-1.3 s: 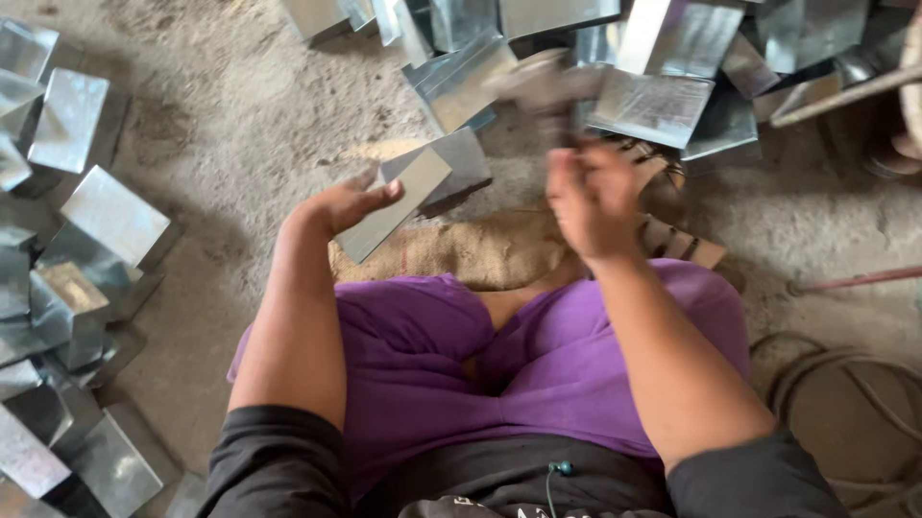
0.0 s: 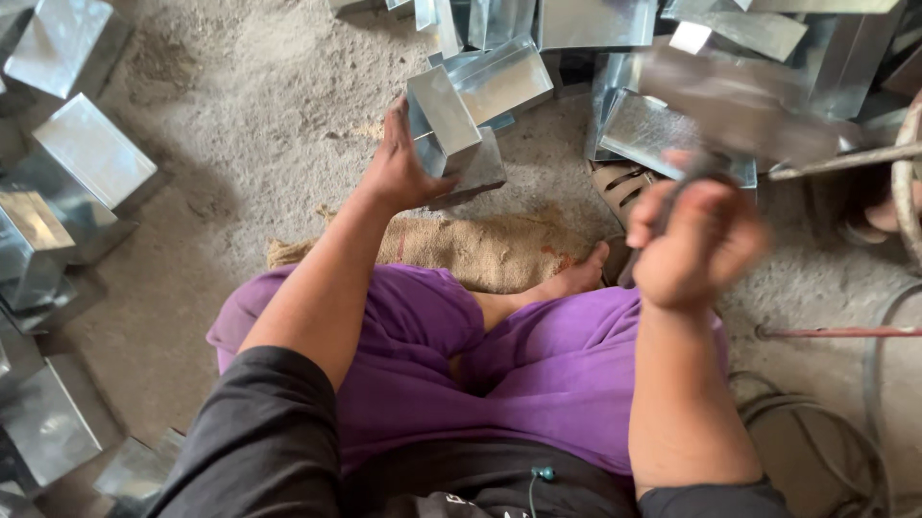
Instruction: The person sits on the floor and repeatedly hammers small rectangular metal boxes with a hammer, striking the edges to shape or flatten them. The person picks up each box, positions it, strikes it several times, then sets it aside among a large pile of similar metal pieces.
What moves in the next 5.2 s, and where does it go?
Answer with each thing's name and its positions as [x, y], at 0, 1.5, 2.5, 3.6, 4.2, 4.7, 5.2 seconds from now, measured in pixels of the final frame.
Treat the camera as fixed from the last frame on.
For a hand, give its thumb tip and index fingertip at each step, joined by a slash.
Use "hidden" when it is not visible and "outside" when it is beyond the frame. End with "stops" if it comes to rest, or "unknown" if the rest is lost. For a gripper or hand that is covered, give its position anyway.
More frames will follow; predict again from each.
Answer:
ball-peen hammer: [713, 161] [717, 226] [571, 137] [517, 173] [549, 161] [765, 145] [556, 56]
rectangular sheet-metal box: [439, 127] [396, 189] [410, 155] [418, 174] [452, 143] [474, 148] [473, 147]
left hand: [459, 183]/[401, 91] [404, 166]/[391, 165] [423, 206]/[408, 116] [443, 190]/[399, 125] [417, 150]/[406, 114] [438, 155]/[423, 115] [439, 153]/[425, 114]
right hand: [712, 204]/[669, 178] [588, 201]/[565, 173] [575, 166]/[562, 162] [519, 197]/[530, 192] [548, 196]/[548, 184] [718, 126]/[748, 124] [548, 121]/[562, 72]

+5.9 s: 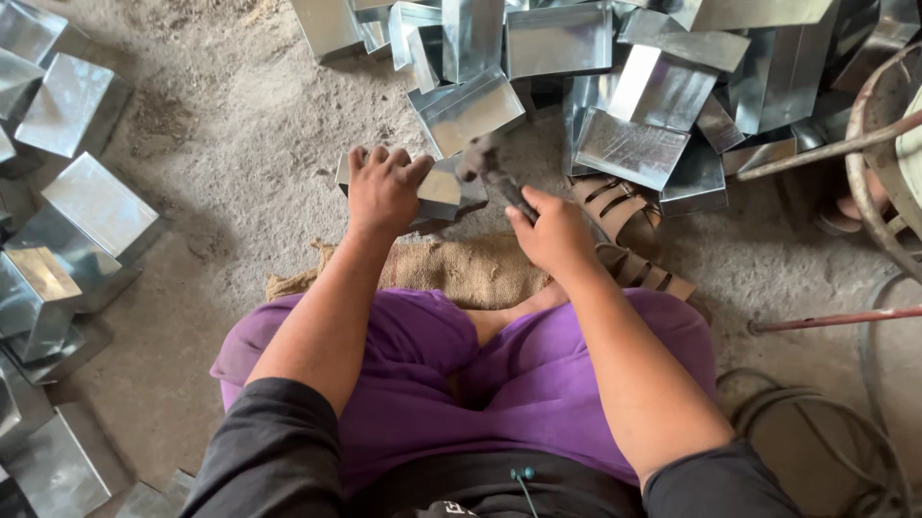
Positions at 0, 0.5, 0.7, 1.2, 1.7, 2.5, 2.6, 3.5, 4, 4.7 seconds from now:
ball-peen hammer: [501, 183] [517, 171] [498, 164] [514, 164] [519, 162] [554, 149] [495, 176] [437, 143] [667, 122] [498, 177]
rectangular sheet-metal box: [401, 187] [401, 191] [398, 191] [400, 190] [392, 201] [394, 187] [392, 183] [448, 167] [392, 183] [393, 189]
left hand: [415, 178]/[429, 165] [418, 190]/[404, 151] [419, 190]/[404, 151] [428, 178]/[392, 139] [368, 184]/[374, 165] [411, 176]/[415, 166] [407, 174]/[413, 163] [420, 171]/[414, 151] [417, 189]/[426, 155] [413, 190]/[428, 158]
right hand: [507, 207]/[518, 196] [516, 196]/[527, 188] [498, 193]/[505, 178] [509, 186]/[516, 189] [512, 185]/[515, 193] [543, 180]/[540, 187] [498, 194]/[507, 180] [456, 169]/[462, 157] [621, 172]/[620, 149] [502, 201]/[510, 204]

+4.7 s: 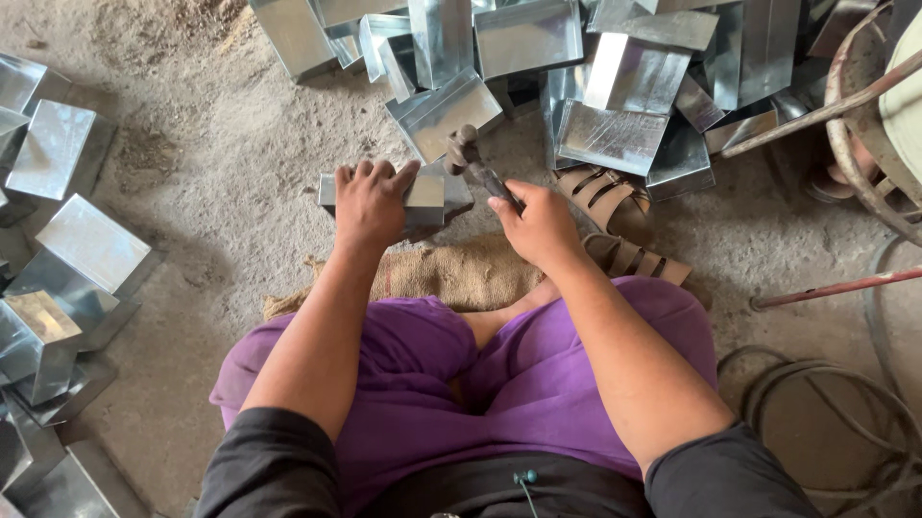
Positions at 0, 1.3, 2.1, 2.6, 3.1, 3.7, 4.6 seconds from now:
ball-peen hammer: [486, 177] [479, 204] [460, 186] [495, 157] [468, 191] [496, 197] [503, 198]
rectangular sheet-metal box: [382, 199] [391, 193] [373, 217] [386, 191] [387, 191] [385, 190] [394, 197]
left hand: [402, 198]/[413, 164] [406, 246]/[378, 160] [377, 205]/[368, 213] [395, 241]/[372, 158] [398, 238]/[373, 152] [362, 163]/[305, 145] [407, 235]/[353, 169]
right hand: [492, 201]/[500, 202] [480, 219]/[490, 206] [470, 203]/[477, 201] [499, 188]/[505, 176] [475, 209]/[484, 204] [489, 221]/[503, 225] [497, 215]/[504, 219]

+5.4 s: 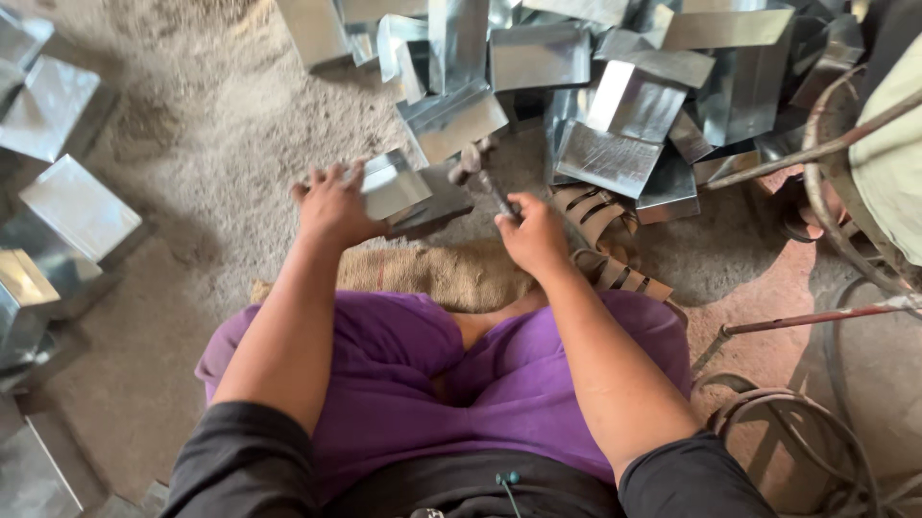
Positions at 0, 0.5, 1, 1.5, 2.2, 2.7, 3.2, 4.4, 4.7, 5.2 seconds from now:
ball-peen hammer: [493, 190] [455, 214] [457, 216] [457, 224] [505, 222] [509, 221] [507, 226] [457, 219] [467, 212] [414, 258]
rectangular sheet-metal box: [376, 191] [387, 248] outside [785, 31] hidden hidden hidden hidden hidden hidden
rectangular sheet-metal box: [29, 472] [29, 472] [29, 472] [29, 472] [29, 472] [8, 454] [41, 423] [233, 287] stops
left hand: [392, 236]/[358, 161] [409, 310]/[429, 206] [760, 4]/outside [251, 327]/[210, 300] [109, 405]/[31, 417] [69, 461]/outside [98, 445]/outside outside outside outside
right hand: [497, 219]/[507, 200] [452, 250]/[456, 230] [466, 257]/[466, 235] [446, 245]/[460, 244] [495, 244]/[498, 238] [501, 241]/[502, 235] [498, 245]/[499, 238] [454, 241]/[450, 231] [458, 235]/[456, 221] [415, 277]/[403, 266]

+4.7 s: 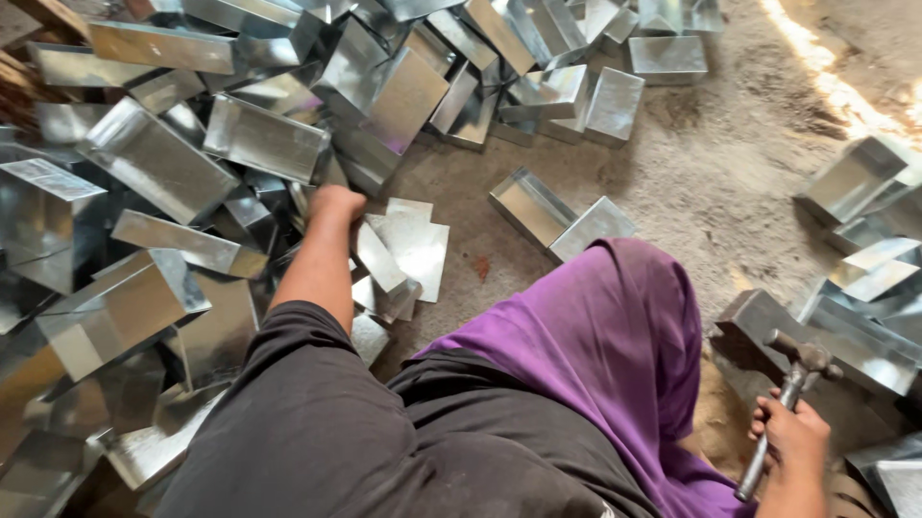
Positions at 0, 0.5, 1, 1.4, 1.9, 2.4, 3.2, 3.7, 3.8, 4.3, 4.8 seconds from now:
ball-peen hammer: [791, 391] [773, 367] [602, 300] [604, 303] [609, 299] [607, 307] [599, 311] [599, 311] [601, 309] [596, 308] [604, 308]
rectangular sheet-metal box: [158, 158] [158, 158] [158, 158] [158, 158] [158, 158] [195, 146] [199, 147] [366, 136] [414, 124] [513, 177] [528, 175]
rectangular sheet-metal box: [323, 176] [362, 170] [399, 166] [502, 157] [540, 166] [540, 166] [540, 166] [540, 166] [540, 166] [607, 163] [600, 149]
left hand: [360, 201]/[346, 202] [385, 193]/[378, 206] [468, 191]/[451, 190] [560, 170]/[556, 167] [453, 189]/[443, 154] [289, 199]/[260, 141] [324, 196]/[293, 164] [452, 189]/[435, 148] [482, 189]/[480, 144] [551, 237]/[560, 224] [562, 243]/[578, 236]
right hand: [759, 392]/[768, 384] [754, 376]/[753, 360] [589, 325]/[587, 306] [590, 333]/[586, 313] [597, 330]/[592, 311] [594, 336]/[589, 316] [585, 336]/[580, 315] stops

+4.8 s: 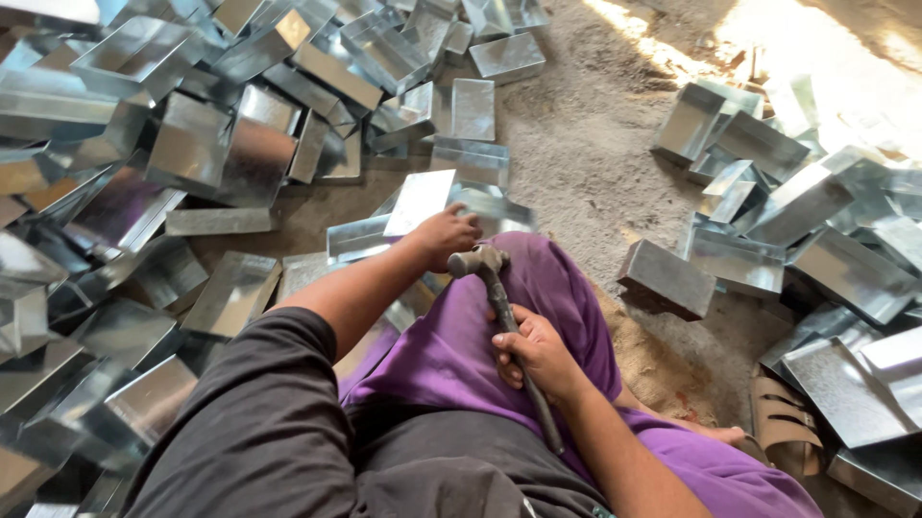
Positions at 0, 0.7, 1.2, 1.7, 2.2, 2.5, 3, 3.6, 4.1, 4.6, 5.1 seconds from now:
ball-peen hammer: [503, 309] [765, 354] [772, 349] [777, 324] [730, 306] [775, 308] [874, 319] [826, 297] outside [766, 292] [774, 309]
rectangular sheet-metal box: [421, 204] [690, 205] [693, 239] [707, 235] [711, 230] [710, 231] [742, 220] [749, 210] [677, 232] [669, 238] [716, 234]
left hand: [464, 258]/[477, 247] [621, 207]/[623, 206] [603, 250]/[615, 253] [655, 294]/[673, 219] [640, 284]/[678, 221] [641, 284]/[673, 218] [673, 285]/[681, 199] [675, 281]/[684, 195] [650, 246]/[620, 220] [639, 249]/[619, 225] [642, 289]/[667, 221]
right hand: [496, 341]/[487, 322] [732, 357]/[743, 348] [741, 355]/[750, 348] [756, 349]/[785, 334] [723, 331]/[747, 314] [751, 332]/[780, 319] [839, 346]/[891, 337] [800, 328]/[830, 318] outside [742, 320]/[765, 310] [752, 331]/[775, 322]

